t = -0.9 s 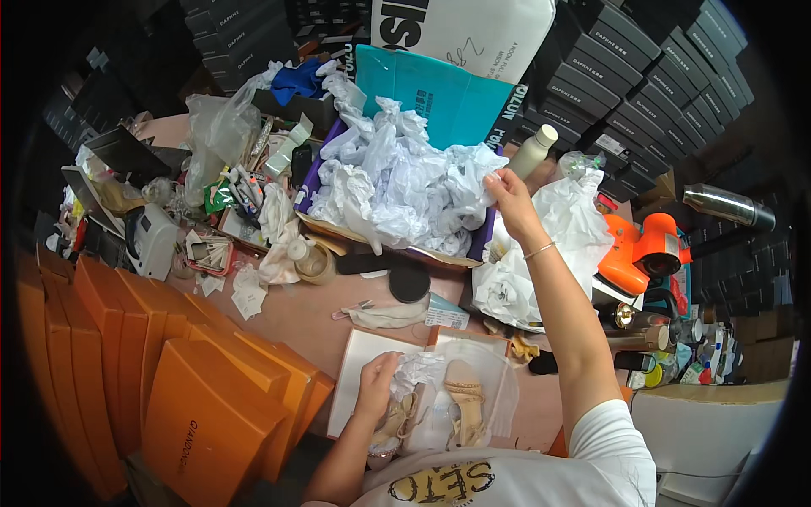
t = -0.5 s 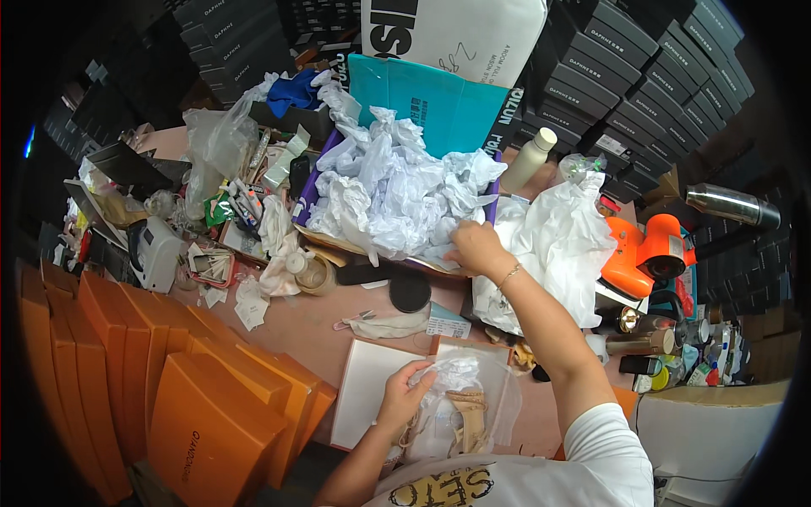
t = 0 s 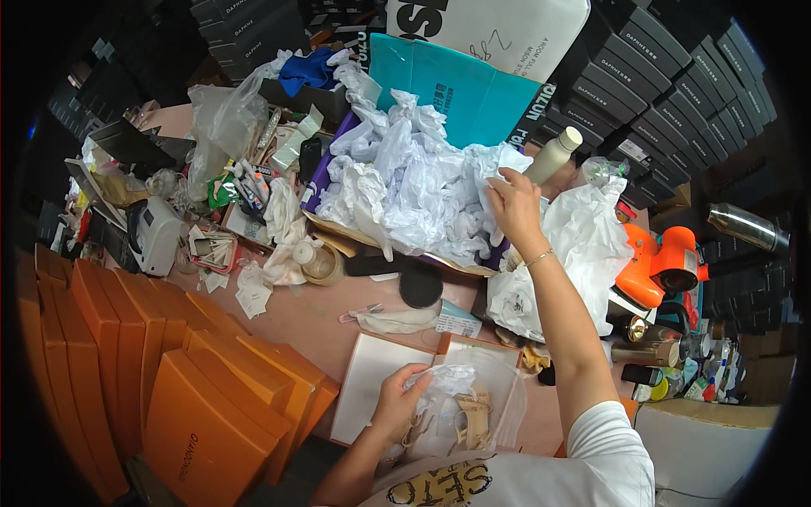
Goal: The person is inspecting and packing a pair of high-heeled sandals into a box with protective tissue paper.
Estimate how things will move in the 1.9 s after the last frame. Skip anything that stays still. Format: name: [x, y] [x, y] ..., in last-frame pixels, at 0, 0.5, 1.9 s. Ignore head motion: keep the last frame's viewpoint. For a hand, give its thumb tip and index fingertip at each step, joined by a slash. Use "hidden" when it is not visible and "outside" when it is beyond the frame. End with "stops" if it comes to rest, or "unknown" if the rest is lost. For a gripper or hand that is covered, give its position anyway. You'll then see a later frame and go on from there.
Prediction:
translucent white tissue sheet: [447, 387] [462, 322] [387, 345]
crumpled white tissue paper: [482, 180] [461, 243] [557, 152]
left hand: [430, 377]/[431, 371] [438, 263]/[451, 258] [334, 383]/[350, 370]
right hand: [492, 188]/[493, 179] [456, 282]/[452, 269] [616, 128]/[614, 123]

